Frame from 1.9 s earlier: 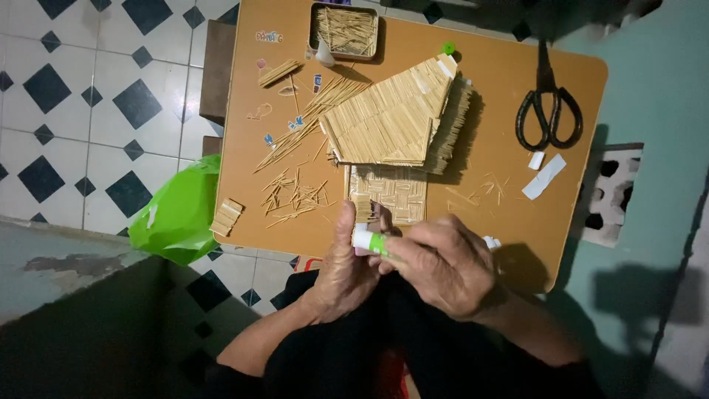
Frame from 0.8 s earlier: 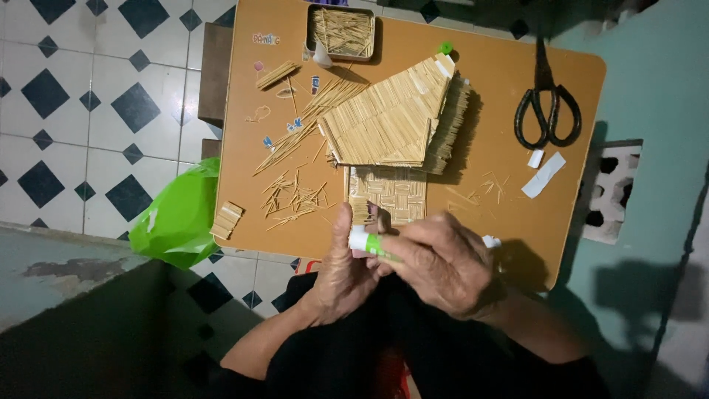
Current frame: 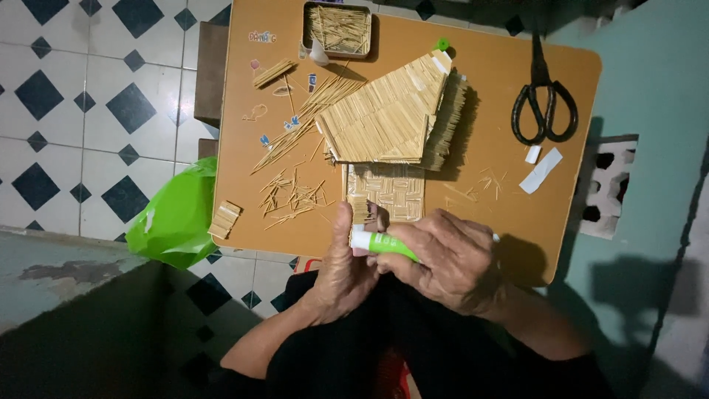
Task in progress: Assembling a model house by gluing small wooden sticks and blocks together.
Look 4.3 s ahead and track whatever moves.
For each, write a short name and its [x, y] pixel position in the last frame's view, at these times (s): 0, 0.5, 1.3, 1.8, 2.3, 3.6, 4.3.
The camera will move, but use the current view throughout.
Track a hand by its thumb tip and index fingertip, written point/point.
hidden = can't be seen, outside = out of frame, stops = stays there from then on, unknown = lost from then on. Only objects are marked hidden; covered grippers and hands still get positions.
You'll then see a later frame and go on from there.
green and white glue stick: [387, 245] [391, 243] [393, 246] [406, 263] [526, 170] [469, 177] [469, 177]
pink block with stick-covered paper strip: [362, 225] [363, 225] [365, 224] [367, 229] [358, 226] [345, 221] [346, 214]
left hand: [329, 202]/[379, 221] [333, 199]/[384, 227] [336, 201]/[387, 221] [334, 201]/[384, 227] [326, 197]/[370, 225] [309, 192]/[356, 218] [313, 188]/[358, 208]
right hand: [380, 252]/[389, 229] [385, 247]/[392, 230] [386, 252]/[397, 236] [396, 267]/[399, 258] [511, 181]/[518, 158] [513, 196]/[531, 176] [505, 208]/[505, 218]

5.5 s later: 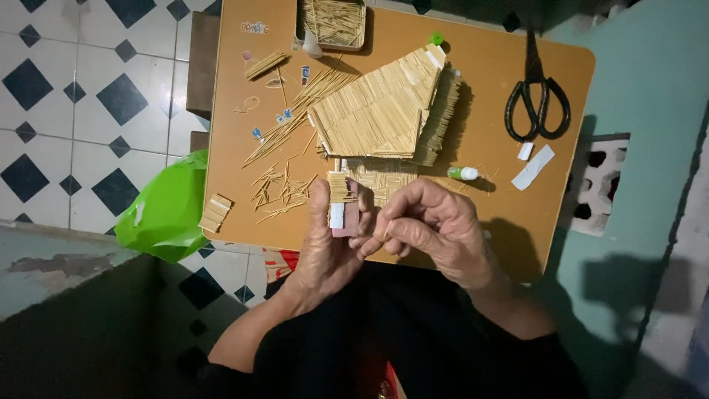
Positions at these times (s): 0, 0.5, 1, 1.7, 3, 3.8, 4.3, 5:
pink block with stick-covered paper strip: [342, 205] [340, 205] [350, 212] [352, 213] [354, 213] stops
small wooden stick: [385, 232] [372, 224] [356, 215] [363, 218] [353, 211] [355, 212] stops
left hand: [308, 180]/[358, 205] [306, 180]/[360, 203] [317, 180]/[371, 203] [320, 178]/[372, 210] [321, 189]/[379, 209] [336, 192]/[374, 207] [337, 195]/[377, 204] [336, 193]/[381, 211]
right hand: [390, 224]/[388, 214] [396, 223]/[390, 214] [361, 211]/[359, 210] [378, 211]/[375, 212] [364, 207]/[366, 216] [377, 218]/[372, 212] [376, 219]/[376, 211] [378, 214]/[376, 204]

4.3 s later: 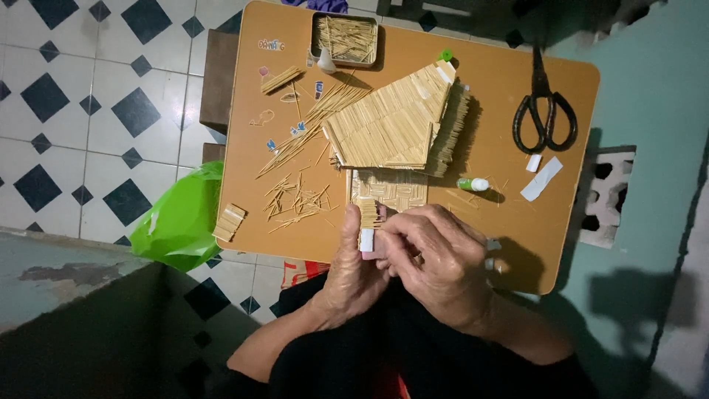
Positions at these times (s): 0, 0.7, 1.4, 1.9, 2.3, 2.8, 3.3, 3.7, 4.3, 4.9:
pink block with stick-covered paper strip: [370, 228] [371, 227] [372, 227] [374, 228] [333, 219] [328, 210] [330, 210] [330, 212] [340, 216] [350, 220]
left hand: [349, 209]/[388, 218] [349, 206]/[393, 225] [342, 199]/[407, 215] [345, 202]/[401, 215] [299, 195]/[345, 201] [293, 188]/[342, 207] [297, 188]/[346, 210] [299, 190]/[348, 211] [310, 191]/[356, 213] [319, 194]/[364, 219]
right hand: [390, 233]/[391, 225] [392, 229]/[390, 219] [378, 234]/[371, 228] [382, 229]/[373, 227] [495, 218]/[506, 205] [519, 214]/[516, 210] [505, 201]/[507, 201] [503, 200]/[508, 207] [485, 236]/[484, 212] [424, 242]/[417, 234]

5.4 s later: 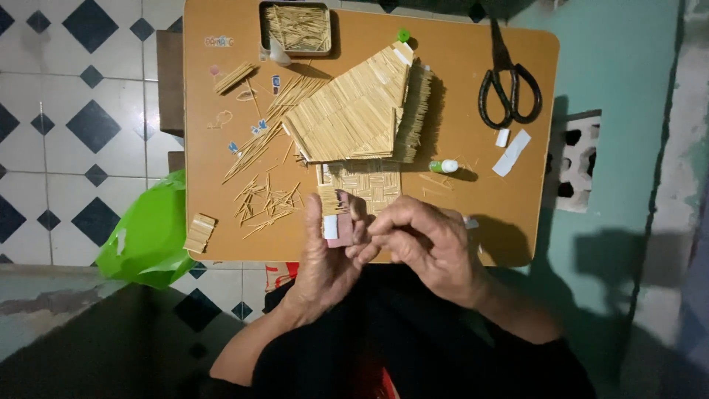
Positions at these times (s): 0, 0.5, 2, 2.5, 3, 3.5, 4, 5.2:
pink block with stick-covered paper strip: [336, 217] [340, 219] [343, 222] stops
small wooden stick: [367, 233] [345, 232] [339, 228] [342, 220] [343, 220] [349, 219] hidden hidden
left hand: [298, 193]/[350, 213] [307, 193]/[361, 211] [320, 203]/[361, 220] [324, 202]/[362, 221] [328, 201]/[366, 213] [327, 204]/[371, 213] [329, 206]/[384, 200] [324, 203]/[357, 241]
right hand: [375, 238]/[367, 231] [353, 223]/[352, 222] [352, 225]/[355, 223] [357, 224]/[353, 220] [359, 221]/[353, 219] [364, 229]/[351, 222] [358, 226]/[349, 219] [376, 221]/[360, 219]

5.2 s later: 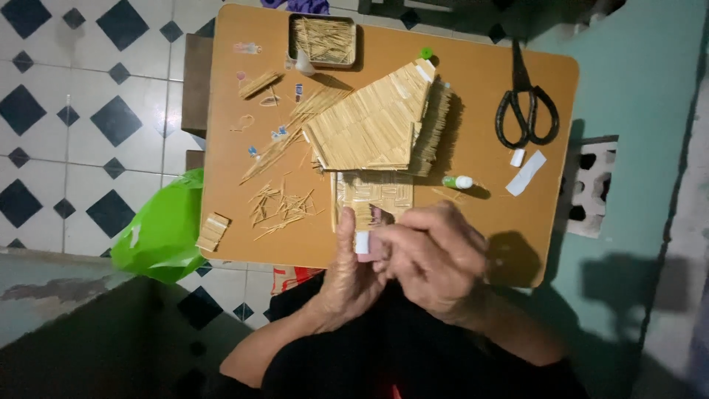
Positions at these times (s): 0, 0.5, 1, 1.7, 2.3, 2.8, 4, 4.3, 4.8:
pink block with stick-covered paper strip: [367, 232] [313, 224] [319, 225] [320, 226] [322, 226] [317, 227] [363, 249] stops
small wooden stick: hidden hidden hidden hidden hidden [468, 196] [363, 266] [375, 252] [373, 250]
left hand: [344, 212]/[374, 251] [282, 205]/[331, 219] [293, 203]/[336, 217] [293, 206]/[338, 219] [296, 206]/[338, 216] [282, 207]/[332, 224] [341, 231]/[387, 240] [344, 219]/[383, 233] [343, 221]/[386, 233]
right hand: [397, 233]/[382, 230] [511, 190]/[510, 179] [490, 177]/[491, 172] [472, 182]/[476, 181] [461, 191]/[473, 192] [472, 196]/[475, 200] [370, 267]/[380, 268] [377, 253]/[389, 253] [378, 251]/[389, 251]

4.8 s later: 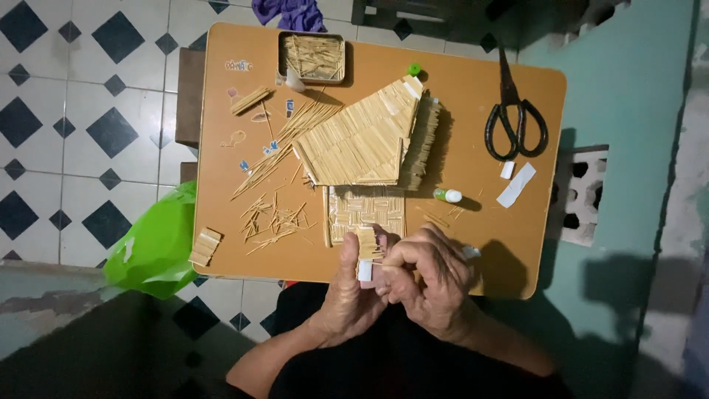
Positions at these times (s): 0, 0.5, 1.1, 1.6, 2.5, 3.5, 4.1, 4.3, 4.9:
pink block with stick-covered paper strip: [370, 257] [370, 254] [371, 253] [372, 253] [374, 251] [377, 252] [378, 252] [381, 253] [321, 247]
left hand: [347, 233]/[388, 244] [347, 234]/[391, 245] [347, 231]/[391, 249] [349, 232]/[391, 244] [355, 232]/[397, 244] [361, 235]/[394, 245] [359, 234]/[394, 241] [363, 235]/[395, 244] [297, 229]/[331, 235]
right hand: [382, 264]/[393, 264] [381, 259]/[390, 261] [380, 263]/[394, 259] [381, 267]/[390, 256] [375, 263]/[378, 252] [386, 260]/[381, 252] [385, 261]/[383, 253] [391, 262]/[386, 252] [502, 195]/[496, 187]

